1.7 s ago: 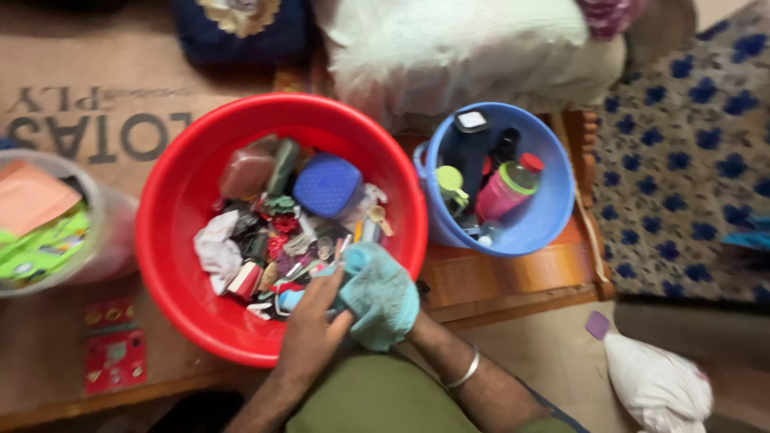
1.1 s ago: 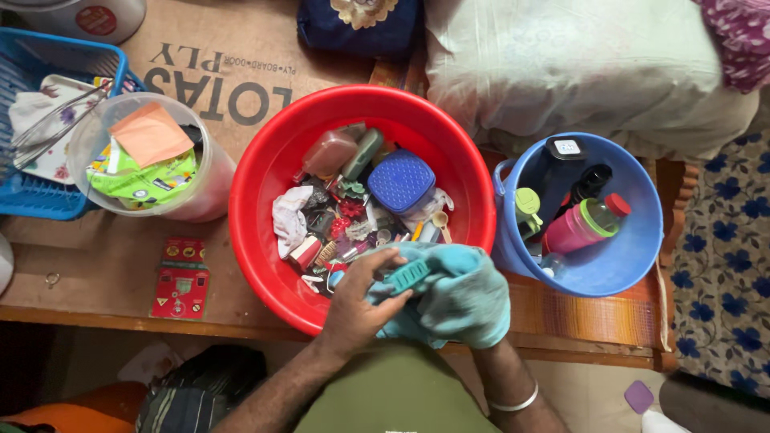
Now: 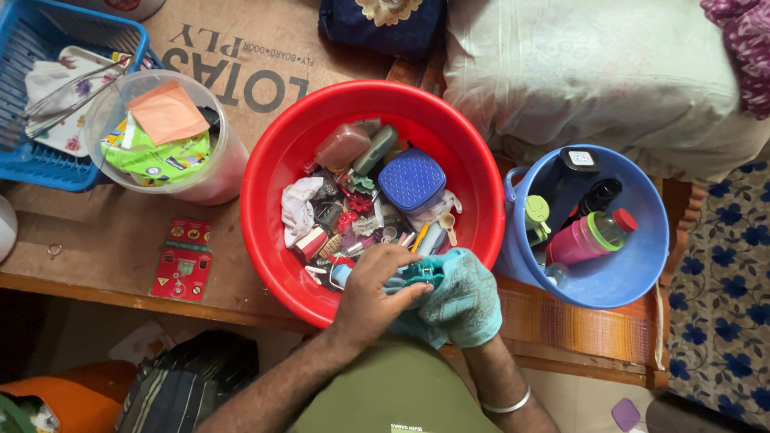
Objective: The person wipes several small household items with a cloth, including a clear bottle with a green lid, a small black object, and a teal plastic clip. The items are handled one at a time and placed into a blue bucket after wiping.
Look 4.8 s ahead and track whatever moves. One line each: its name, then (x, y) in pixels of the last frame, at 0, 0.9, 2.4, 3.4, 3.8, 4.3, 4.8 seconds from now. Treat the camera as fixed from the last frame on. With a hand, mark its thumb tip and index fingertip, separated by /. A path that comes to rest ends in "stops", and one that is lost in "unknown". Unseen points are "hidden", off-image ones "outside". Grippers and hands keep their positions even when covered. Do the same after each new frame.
light blue cloth: (461, 298) (460, 297) (525, 291) (425, 303) (421, 318) (435, 300) (465, 327)
teal plastic hair clip: (422, 273) (425, 257) (428, 250) (378, 258) (379, 261) (364, 257) (341, 253)
left hand: (425, 290)/(417, 260) (412, 276)/(407, 252) (407, 268)/(410, 258) (361, 276)/(360, 266) (361, 280)/(364, 270) (345, 274)/(357, 274) (329, 274)/(331, 274)
right hand: (417, 288)/(423, 263) (419, 282)/(424, 260) (507, 213)/(519, 196) (372, 279)/(393, 271) (363, 295)/(377, 276) (394, 256)/(401, 240) (433, 269)/(441, 251)

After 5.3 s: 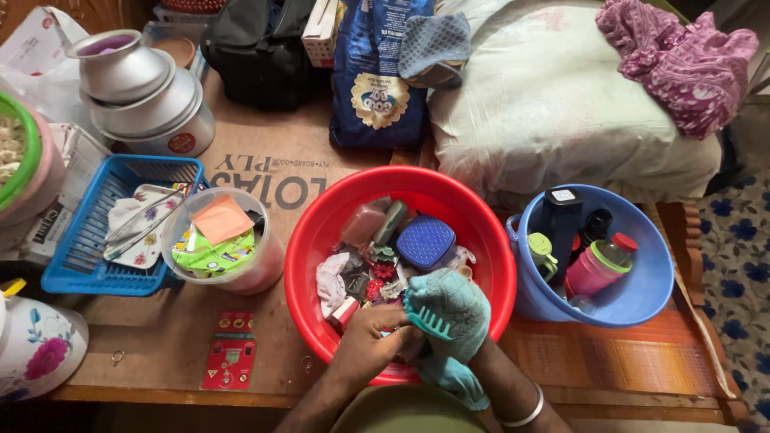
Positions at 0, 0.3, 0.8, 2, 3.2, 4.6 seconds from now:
light blue cloth: (455, 325) (470, 318) (464, 319) (434, 335) (445, 348) (444, 348)
teal plastic hair clip: (425, 318) (398, 300) (392, 297) (372, 299) (402, 296) (420, 304)
left hand: (417, 333)/(423, 331) (386, 319)/(395, 310) (376, 303)/(397, 301) (356, 310)/(376, 301) (391, 311)/(394, 293) (419, 297)/(404, 283)
right hand: (413, 314)/(418, 293) (446, 306)/(448, 268) (442, 300)/(444, 268) (430, 287)/(425, 289) (424, 311)/(415, 281) (430, 318)/(432, 288)

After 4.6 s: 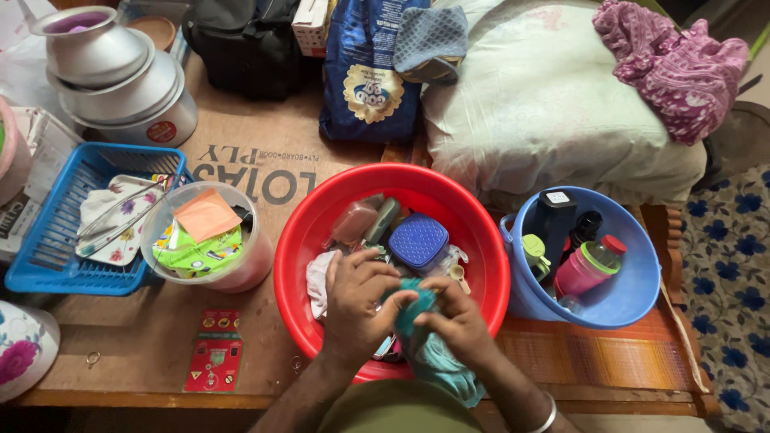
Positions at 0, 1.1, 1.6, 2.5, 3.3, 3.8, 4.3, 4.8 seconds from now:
light blue cloth: (436, 349) (421, 309) (440, 336) (454, 321) (432, 324) (409, 326) (411, 327) (449, 322)
teal plastic hair clip: (413, 304) (411, 279) (430, 295) (421, 298) (395, 282) (394, 281) (392, 273) (398, 292)
left hand: (413, 298)/(398, 284) (409, 301)/(399, 272) (429, 310)/(423, 293) (398, 287)/(422, 293) (400, 294)/(408, 270) (399, 289)/(409, 270) (387, 276)/(410, 266) (386, 297)/(391, 281)
right hand: (421, 318)/(424, 288) (414, 332)/(423, 322) (466, 282)/(470, 273) (478, 278)/(482, 261) (455, 291)/(453, 262) (418, 309)/(415, 293) (424, 317)/(422, 302) (499, 281)/(478, 264)

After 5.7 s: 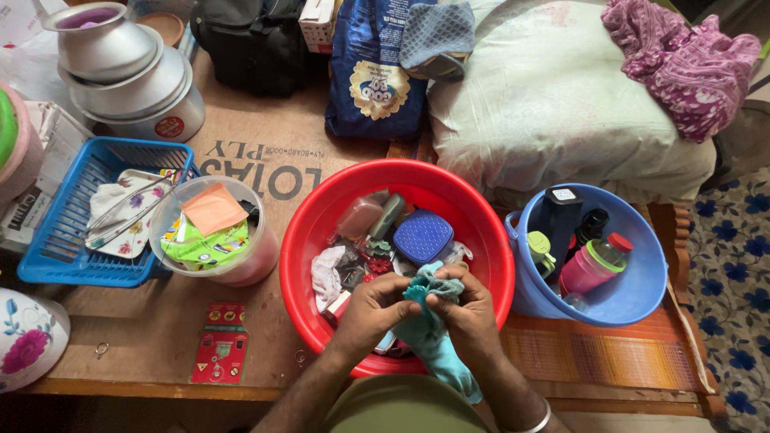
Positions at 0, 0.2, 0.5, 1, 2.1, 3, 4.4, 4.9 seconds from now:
light blue cloth: (436, 334) (435, 335) (433, 323) (432, 307) (429, 318) (440, 320) (449, 339) (465, 339)
teal plastic hair clip: (419, 290) (434, 299) (418, 282) (415, 276) (413, 283) (429, 308) (419, 307) (418, 312)
left hand: (418, 309)/(423, 290) (424, 306)/(431, 291) (418, 296)/(428, 283) (420, 293)/(426, 279) (405, 297)/(407, 291) (417, 323)/(423, 306) (417, 319)/(421, 304) (408, 316)/(414, 302)
right hand: (433, 295)/(438, 278) (444, 277)/(446, 270) (439, 307)/(449, 292) (431, 305)/(435, 292) (442, 324)/(444, 300) (425, 332)/(460, 308) (451, 352)/(468, 314) (466, 354)/(498, 320)

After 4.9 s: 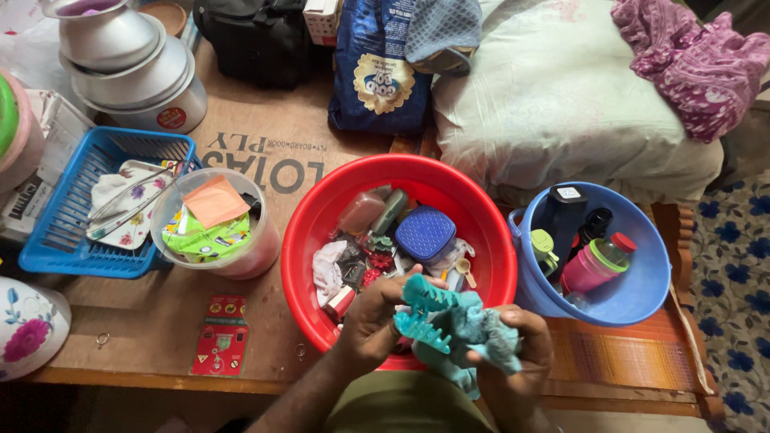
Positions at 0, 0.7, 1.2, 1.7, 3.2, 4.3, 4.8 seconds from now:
light blue cloth: (469, 339) (441, 343) (471, 314) (438, 335) (466, 326) (449, 318) (428, 318)
teal plastic hair clip: (422, 312) (413, 315) (421, 298) (436, 291) (428, 315) (389, 269) (402, 284)
left hand: (412, 316)/(418, 301) (409, 318)/(407, 301) (405, 306)/(406, 295) (421, 310)/(418, 291) (418, 311)/(429, 313) (379, 270)/(388, 273) (412, 302)/(407, 282)
right hand: (470, 354)/(502, 320) (456, 364)/(462, 332) (513, 311)/(506, 288) (448, 293)/(449, 277) (499, 288)/(494, 250) (485, 303)/(472, 283) (417, 293)/(413, 276)

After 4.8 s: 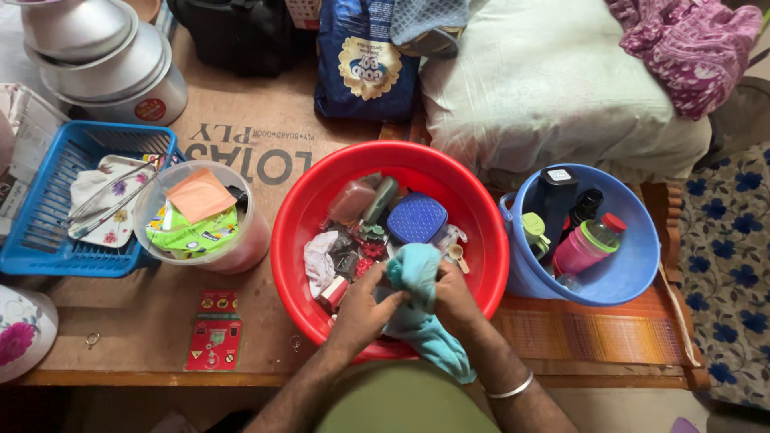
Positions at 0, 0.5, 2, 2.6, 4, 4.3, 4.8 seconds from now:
light blue cloth: (421, 307) (414, 309) (425, 309) (430, 301) (432, 315) (432, 318) (425, 314)
teal plastic hair clip: (395, 273) (384, 275) (411, 276) (408, 279) (413, 295) (408, 295) (406, 290)
left hand: (405, 291)/(400, 272) (399, 296)/(391, 281) (400, 294)/(400, 264) (395, 277)/(399, 254) (404, 294)/(409, 276) (400, 292)/(406, 277) (393, 280)/(399, 270)
right hand: (410, 282)/(405, 265) (400, 282)/(393, 270) (429, 277)/(421, 263) (423, 287)/(422, 262) (425, 282)/(417, 269) (422, 295)/(414, 271) (430, 280)/(421, 264)

